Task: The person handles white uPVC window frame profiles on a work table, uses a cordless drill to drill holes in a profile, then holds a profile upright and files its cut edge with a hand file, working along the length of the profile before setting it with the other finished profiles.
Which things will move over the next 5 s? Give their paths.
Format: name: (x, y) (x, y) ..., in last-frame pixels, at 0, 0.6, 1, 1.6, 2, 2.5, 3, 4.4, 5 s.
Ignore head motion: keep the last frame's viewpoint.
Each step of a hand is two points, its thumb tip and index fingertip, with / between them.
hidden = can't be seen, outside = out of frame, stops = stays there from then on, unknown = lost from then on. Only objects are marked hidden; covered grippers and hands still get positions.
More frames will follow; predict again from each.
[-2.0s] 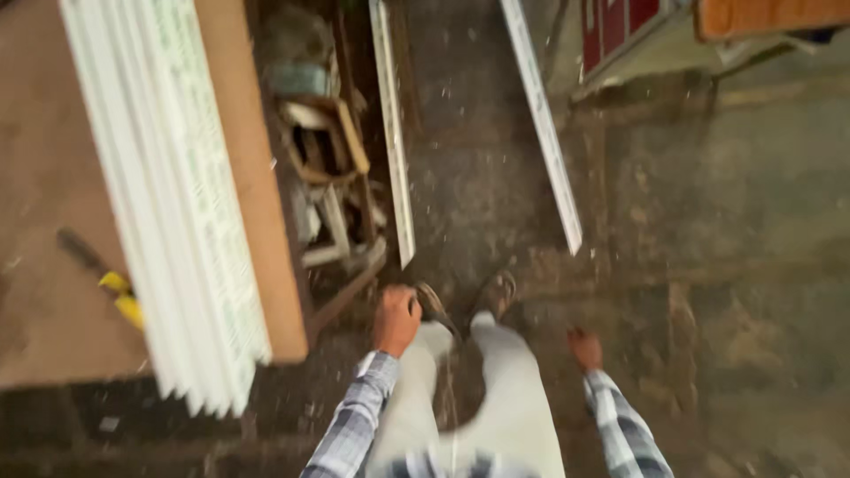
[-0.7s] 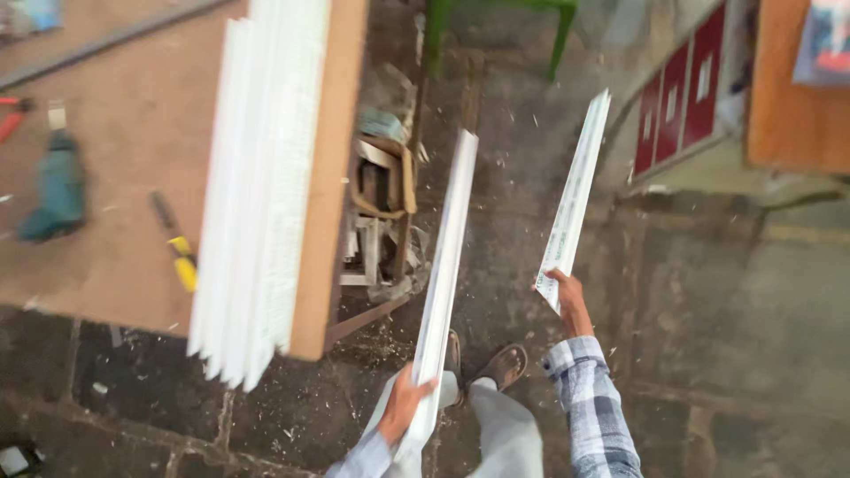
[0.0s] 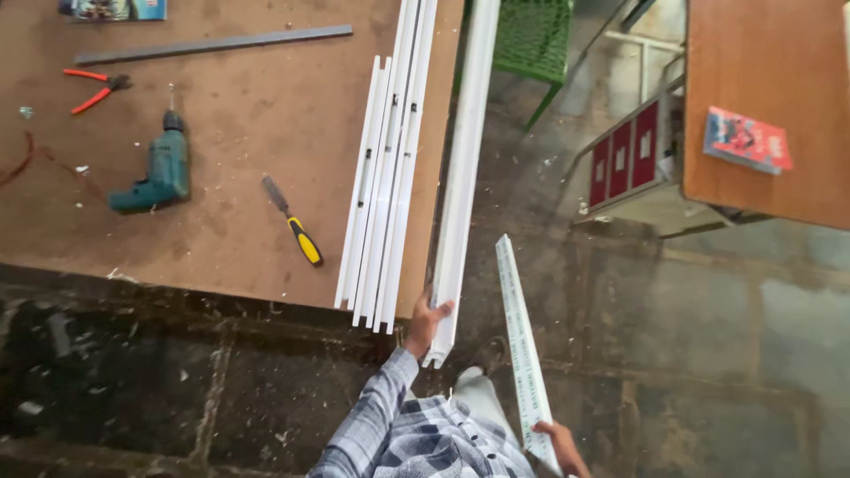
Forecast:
long white uPVC profile: (464, 166) (450, 174) (445, 163) (436, 171) (429, 200) hidden hidden hidden hidden
long white uPVC profile: (523, 352) (533, 255) (483, 205) (449, 184) (436, 197) (426, 194) (445, 166) (430, 113) (426, 113)
left hand: (452, 302)/(447, 286) (449, 286)/(446, 271) (448, 269)/(443, 258) (435, 294)/(440, 289) (410, 309)/(432, 313) (414, 310)/(433, 314) (401, 325)/(424, 321) (409, 297)/(391, 286) (360, 304)/(368, 284)
right hand: (530, 419)/(521, 415) (521, 417)/(525, 392) (483, 360)/(490, 327) (447, 326)/(458, 298) (421, 322)/(448, 306) (405, 333)/(434, 312) (406, 268)/(425, 226) (411, 147)/(431, 132) (406, 136)/(410, 141)

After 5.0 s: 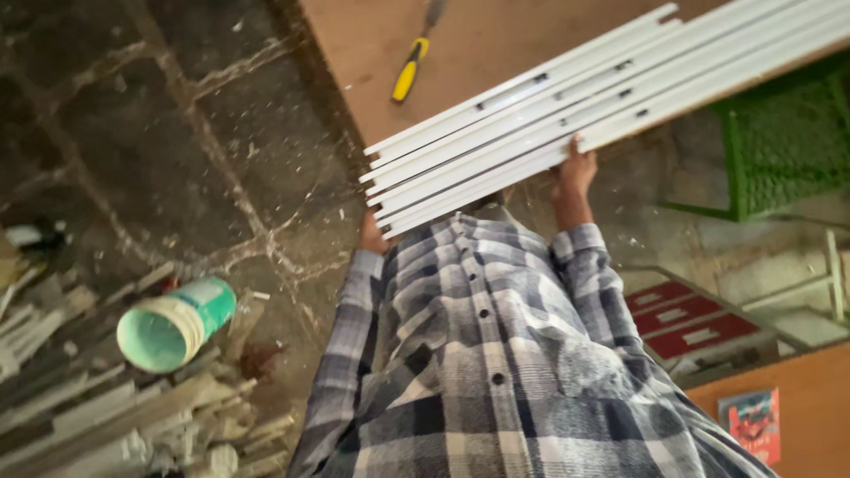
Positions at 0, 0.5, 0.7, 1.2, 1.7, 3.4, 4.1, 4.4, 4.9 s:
long white uPVC profile: (618, 126) (630, 126) (630, 124) (605, 141) (501, 179) stops
hand file with yellow and black handle: (418, 50) (418, 50) (418, 50) (418, 50) (418, 50) hidden hidden hidden outside
left hand: (379, 177)/(402, 172) (374, 183)/(395, 180) (369, 179)/(392, 169) (358, 185)/(371, 179) (370, 315)/(375, 317) (139, 208)/(136, 208) (7, 101)/(14, 111) (44, 65)/(49, 76) outside
right hand: (579, 115)/(576, 119) (590, 113)/(574, 122) (581, 116)/(565, 119) (515, 135)/(587, 111) (372, 154)/(356, 116) unknown

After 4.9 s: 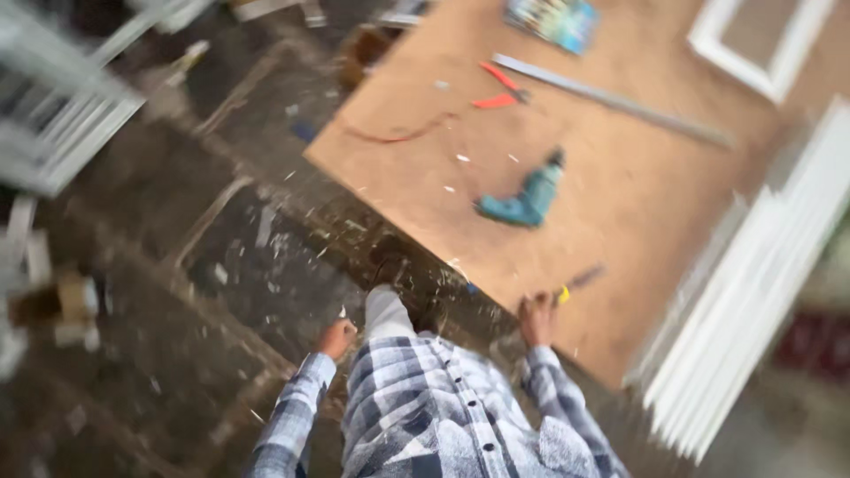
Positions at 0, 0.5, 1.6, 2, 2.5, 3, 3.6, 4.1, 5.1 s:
hand file with yellow and black handle: (568, 289) (527, 309) (522, 458) (522, 447) (522, 434) (480, 386) (462, 330) hidden hidden
teal electric drill: (529, 199) (529, 199) (529, 199) (529, 199) (529, 199) (529, 199) (529, 199) (538, 213) (591, 149)
left hand: (367, 317)/(360, 320) (480, 269)/(499, 250) (479, 315)/(522, 275) (473, 312)/(516, 274) (473, 312)/(513, 272) (472, 309)/(503, 285) (471, 209)/(490, 168) (479, 245)/(482, 236) (557, 137)/(565, 115)
right hand: (519, 287)/(529, 287) (500, 310)/(514, 306) (521, 456)/(522, 453) outside (516, 431)/(515, 431) (474, 377)/(472, 379) (455, 321)/(455, 312) (414, 325)/(422, 312) (425, 338)/(429, 330)

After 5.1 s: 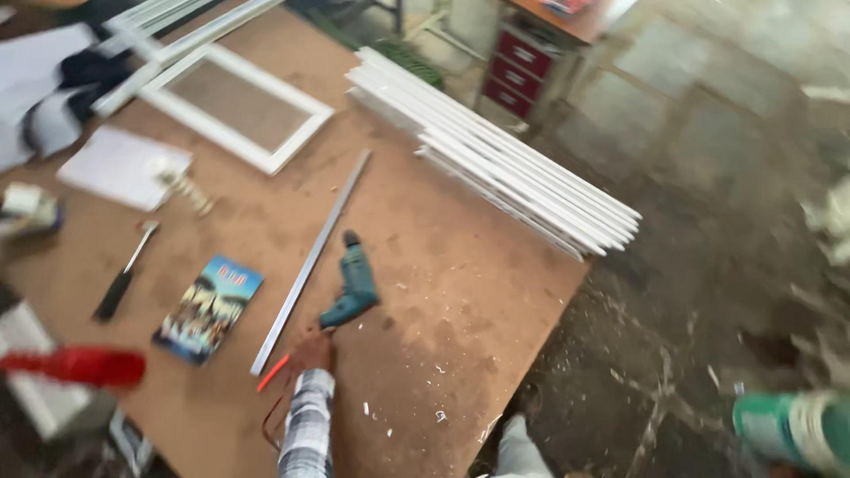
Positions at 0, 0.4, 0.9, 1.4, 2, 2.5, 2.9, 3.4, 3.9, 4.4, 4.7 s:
short white uPVC profile: (507, 190) (507, 190) (507, 190) (507, 190) (507, 190) (505, 197) (503, 200) (497, 201) (488, 196) (458, 254) (443, 275)
hand file with yellow and black handle: hidden (570, 470) (560, 473) (589, 438) (620, 263) (593, 229) (579, 246) (582, 245) (623, 249) (614, 250) (573, 242)
teal electric drill: (355, 285) (332, 274) stops
left hand: (337, 317)/(314, 306) (297, 303)/(269, 299) (306, 438)/(284, 422) (317, 442)/(295, 430) (573, 285)/(546, 280) (588, 221)/(563, 229) (579, 224)/(563, 230) (573, 221)/(548, 229) (546, 222)/(518, 227) (523, 276)/(495, 279) (492, 316)/(471, 331)
right hand: (546, 467)/(536, 460) outside/(546, 474) outside/(543, 477) (581, 458)/(597, 439) (612, 282)/(621, 280) (601, 237)/(609, 229) (599, 243)/(598, 239) (595, 247)/(599, 241) (626, 261)/(630, 253) (615, 264)/(620, 257) (594, 245)/(594, 240)

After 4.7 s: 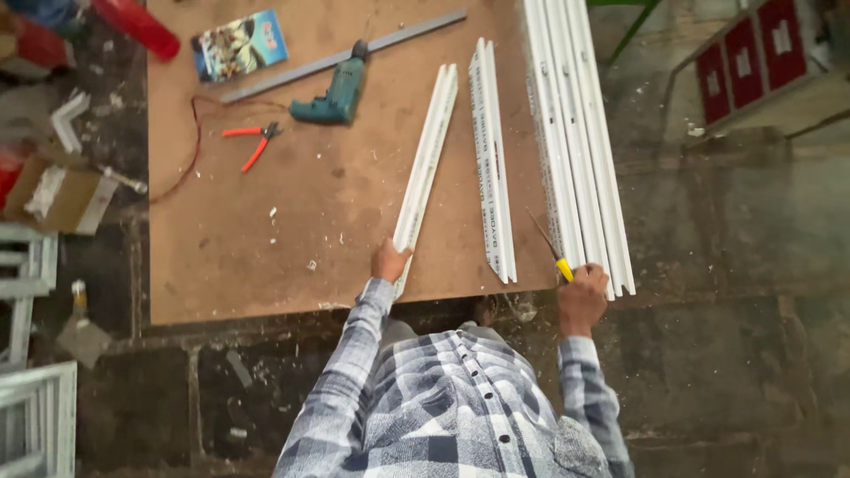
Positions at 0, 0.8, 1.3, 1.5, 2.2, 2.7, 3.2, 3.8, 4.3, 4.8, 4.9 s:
long white uPVC profile: (556, 143) (556, 113) (548, 114) (548, 143) (531, 223) (494, 217) (361, 189) (329, 171) (319, 168) stops
short white uPVC profile: (425, 179) (366, 136) stops
hand file with yellow and black handle: (556, 256) (544, 242) (543, 234) (548, 233) (511, 376) (554, 379) (473, 315) (437, 309) (426, 303) stops
left hand: (420, 243)/(396, 238) (50, 412)/outside unknown
right hand: (571, 277)/(577, 273) (552, 256)/(558, 246) (551, 238)/(559, 237) (555, 241)/(559, 234) (534, 399)/(533, 384) (548, 395)/(561, 384) (472, 354)/(475, 321) (440, 344)/(444, 311) (430, 334)/(436, 303) stops

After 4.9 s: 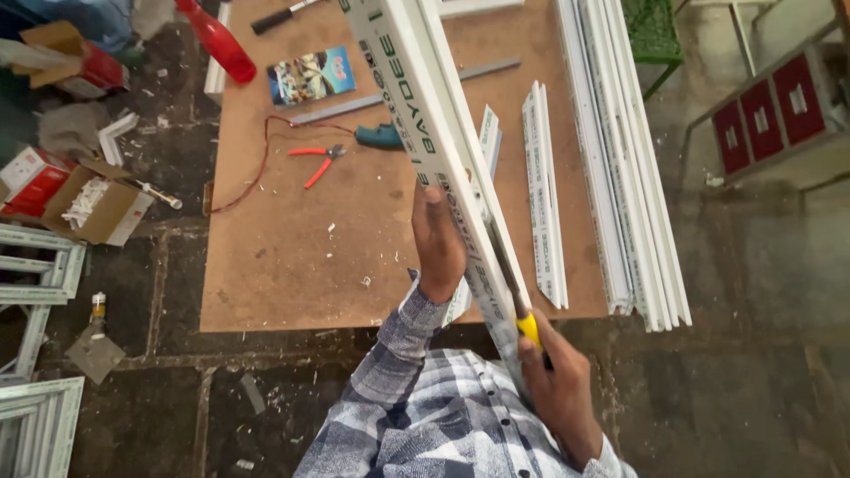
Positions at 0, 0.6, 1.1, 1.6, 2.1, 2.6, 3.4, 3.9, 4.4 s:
long white uPVC profile: (452, 179) (446, 182) (439, 185) (437, 224) (435, 219) (431, 202) (424, 207) (415, 212) (398, 215)
hand file with yellow and black handle: (519, 305) (516, 297) (511, 309) (494, 295) (508, 357) (513, 340) (505, 342) (499, 348) (485, 346)
left hand: (427, 192)/(452, 168) (420, 195)/(443, 171) (417, 207)/(448, 188) (405, 205)/(461, 220) (402, 191)/(457, 213) (381, 168)/(443, 183) (374, 175)/(431, 180) (374, 179)/(423, 195) (371, 185)/(412, 206)
right hand: (525, 341)/(530, 312) (520, 335)/(524, 305) (516, 333)/(522, 300) (504, 336)/(514, 294) (524, 393)/(513, 371) (530, 387)/(525, 351) (518, 386)/(520, 347) (513, 386)/(515, 348) (498, 376)/(500, 339)

